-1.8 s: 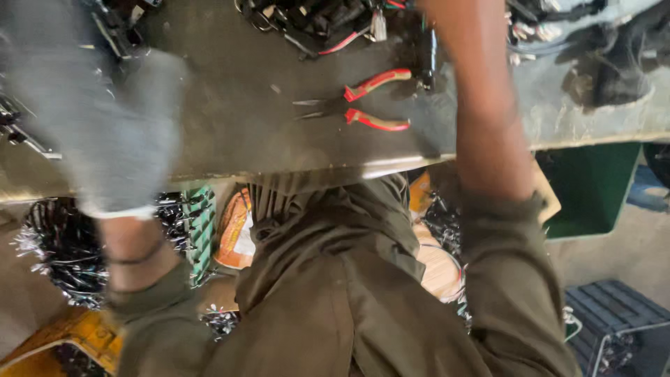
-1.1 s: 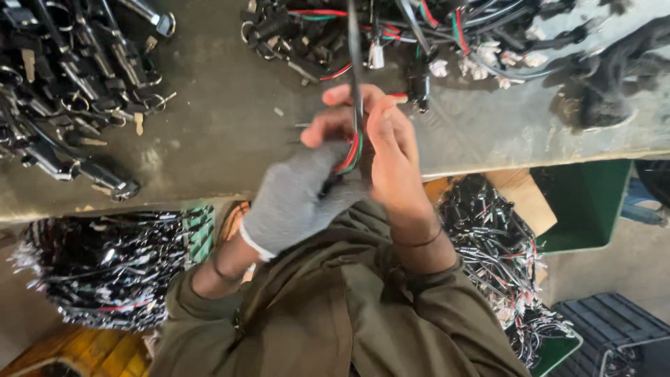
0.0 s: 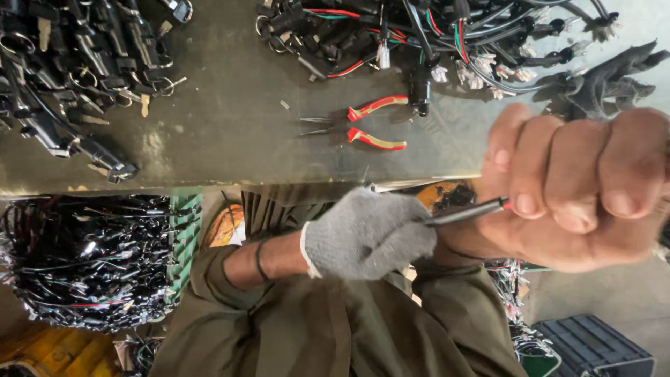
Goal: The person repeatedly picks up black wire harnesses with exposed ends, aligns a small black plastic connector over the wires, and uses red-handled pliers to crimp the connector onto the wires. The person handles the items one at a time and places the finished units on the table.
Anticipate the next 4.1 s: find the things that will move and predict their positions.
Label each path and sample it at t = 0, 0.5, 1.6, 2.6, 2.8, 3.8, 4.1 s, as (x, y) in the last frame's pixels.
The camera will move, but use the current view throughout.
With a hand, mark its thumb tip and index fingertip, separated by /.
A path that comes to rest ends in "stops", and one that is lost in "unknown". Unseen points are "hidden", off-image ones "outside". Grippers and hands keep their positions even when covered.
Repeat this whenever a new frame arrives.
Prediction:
red-handled pliers: (352, 124) (352, 124) (352, 124) (352, 124) (363, 124) (354, 153) (358, 162)
black wire harness with key switch: (461, 215) (330, 106) (339, 125) (287, 98) (340, 117) (337, 141) (343, 145)
left hand: (429, 231)/(432, 234) (319, 123)/(330, 98) (350, 165)/(352, 139) (291, 119)/(299, 96) (321, 143)/(332, 126) (336, 180)/(316, 116) (323, 169)/(312, 123)
right hand: (593, 210)/(550, 220) (358, 135)/(357, 125) (361, 157)/(342, 133) (321, 176)/(356, 110) (357, 146)/(378, 120) (347, 160)/(345, 134) (347, 166)/(358, 144)

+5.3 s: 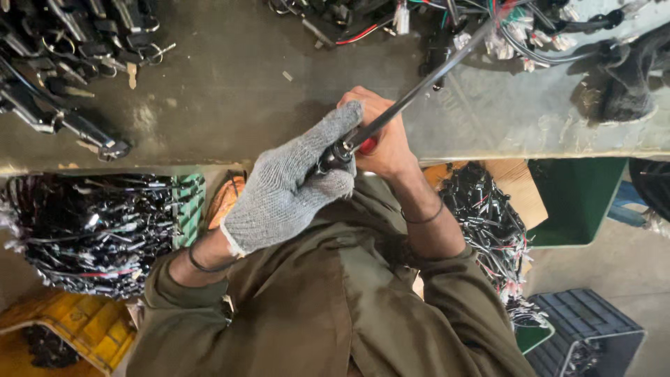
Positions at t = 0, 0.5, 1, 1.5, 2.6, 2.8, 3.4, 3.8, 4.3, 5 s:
red-handled pliers: (365, 143) (353, 89) stops
black wire harness with key switch: hidden hidden hidden (458, 72) (417, 205) (469, 193) (367, 170) (341, 117) (325, 146) (318, 144)
left hand: (346, 178)/(347, 110) (130, 39)/outside (286, 57)/outside (354, 130)/(365, 116) (427, 217)/(435, 186) (426, 221)/(427, 213) (365, 171)/(377, 160) (337, 117)/(329, 96) (352, 155)/(336, 132) (340, 158)/(342, 129)
right hand: (331, 144)/(345, 123) (331, 73)/(373, 26) unknown

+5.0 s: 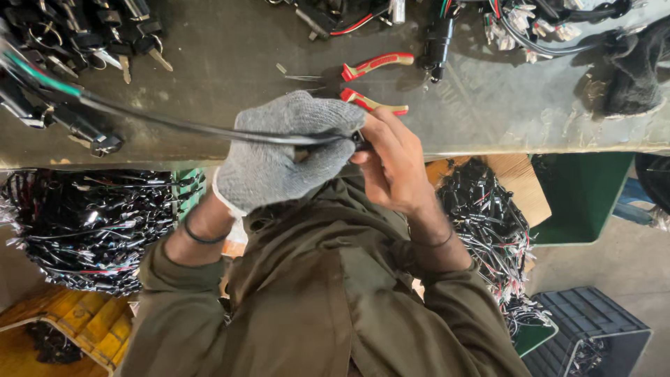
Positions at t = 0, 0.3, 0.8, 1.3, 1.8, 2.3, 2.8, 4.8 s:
red-handled pliers: (348, 84) (348, 84) (348, 84) (348, 84) (358, 82) (371, 126) (362, 126) (362, 102)
black wire harness with key switch: (314, 139) (324, 139) (307, 156) (339, 93) (303, 86) (345, 124) (346, 133) hidden
left hand: (337, 154)/(338, 123) (350, 137)/(352, 106) (344, 208)/(363, 175) (326, 115)/(350, 91) (301, 103)/(309, 83) (311, 129)/(331, 91) (336, 178)/(338, 106) unknown
right hand: (355, 146)/(354, 115) (354, 142)/(343, 124) (348, 179)/(324, 141) (354, 126)/(363, 95) (352, 105)/(376, 75) (347, 114)/(360, 94) (328, 125)/(360, 113) (362, 78)/(389, 39)

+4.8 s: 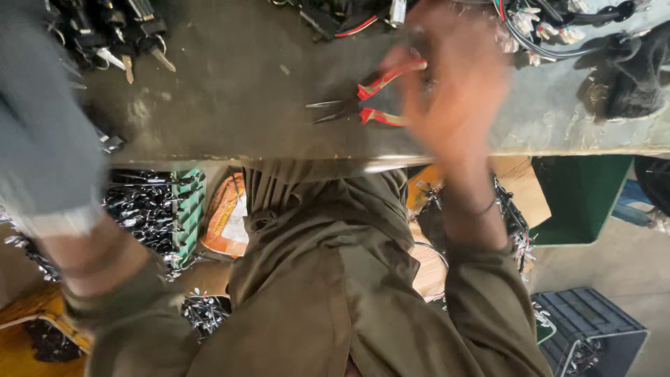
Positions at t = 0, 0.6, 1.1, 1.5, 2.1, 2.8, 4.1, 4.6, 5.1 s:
black wire harness with key switch: hidden hidden (367, 126) (353, 155) (380, 117) (355, 81) (359, 84) (332, 127) (361, 84)

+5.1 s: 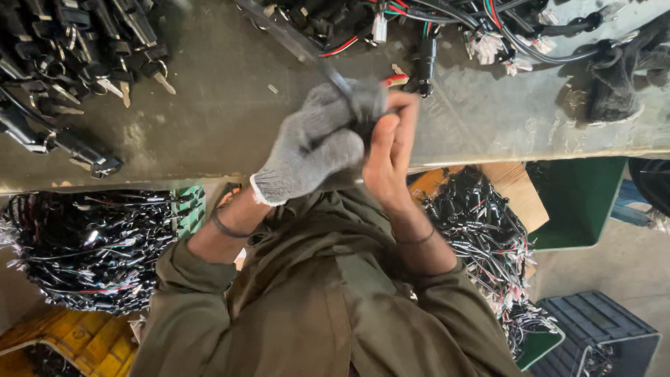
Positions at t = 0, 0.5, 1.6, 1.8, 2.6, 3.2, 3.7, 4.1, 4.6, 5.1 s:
red-handled pliers: (392, 83) (365, 108) (352, 139) (360, 145) (359, 127) (359, 109) (375, 90) stops
black wire harness with key switch: (349, 99) (325, 100) (330, 131) (340, 133) (359, 169) hidden hidden hidden hidden hidden
black wire harness with key switch: hidden hidden hidden hidden hidden hidden hidden (357, 118) (330, 167) (316, 83)
left hand: (358, 148)/(363, 113) (312, 126)/(328, 112) (333, 169)/(315, 101) (335, 163)/(323, 108) (337, 200)/(350, 136) (243, 123)/(195, 52) (284, 75)/(260, 8) (345, 175)/(350, 151) (345, 126)/(360, 99) (309, 109)/(338, 96)
right hand: (383, 131)/(372, 111) (359, 132)/(380, 98) (340, 151)/(352, 126) (349, 151)/(362, 132) (319, 149)/(345, 137) (337, 127)/(361, 89) unknown

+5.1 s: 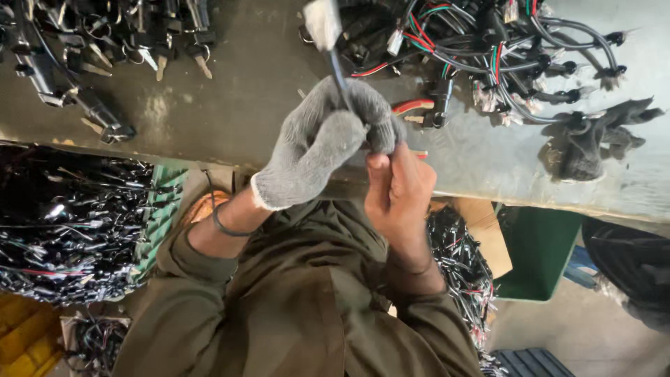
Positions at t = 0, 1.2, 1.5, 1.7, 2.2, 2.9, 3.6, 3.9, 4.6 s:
red-handled pliers: (406, 109) (406, 109) (406, 109) (406, 109) (406, 109) (406, 109) (406, 109) (394, 121) (391, 143)
black wire harness with key switch: (345, 96) (361, 119) (343, 143) (342, 139) (343, 136) (346, 146) (347, 107) (372, 127) (368, 149)
left hand: (343, 115)/(366, 110) (357, 141)/(371, 129) (364, 151)/(360, 129) (353, 158)/(345, 128) (372, 156)/(370, 128) (361, 193)/(385, 163) (340, 133)/(355, 114) (344, 149)/(356, 138) (346, 172)/(360, 113)
right hand: (370, 149)/(375, 146) (386, 144)/(396, 114) (366, 160)/(379, 124) (371, 169)/(379, 127) (375, 165)/(377, 134) (360, 180)/(339, 147) (338, 176)/(375, 118) (374, 144)/(402, 120) (337, 136)/(377, 138)

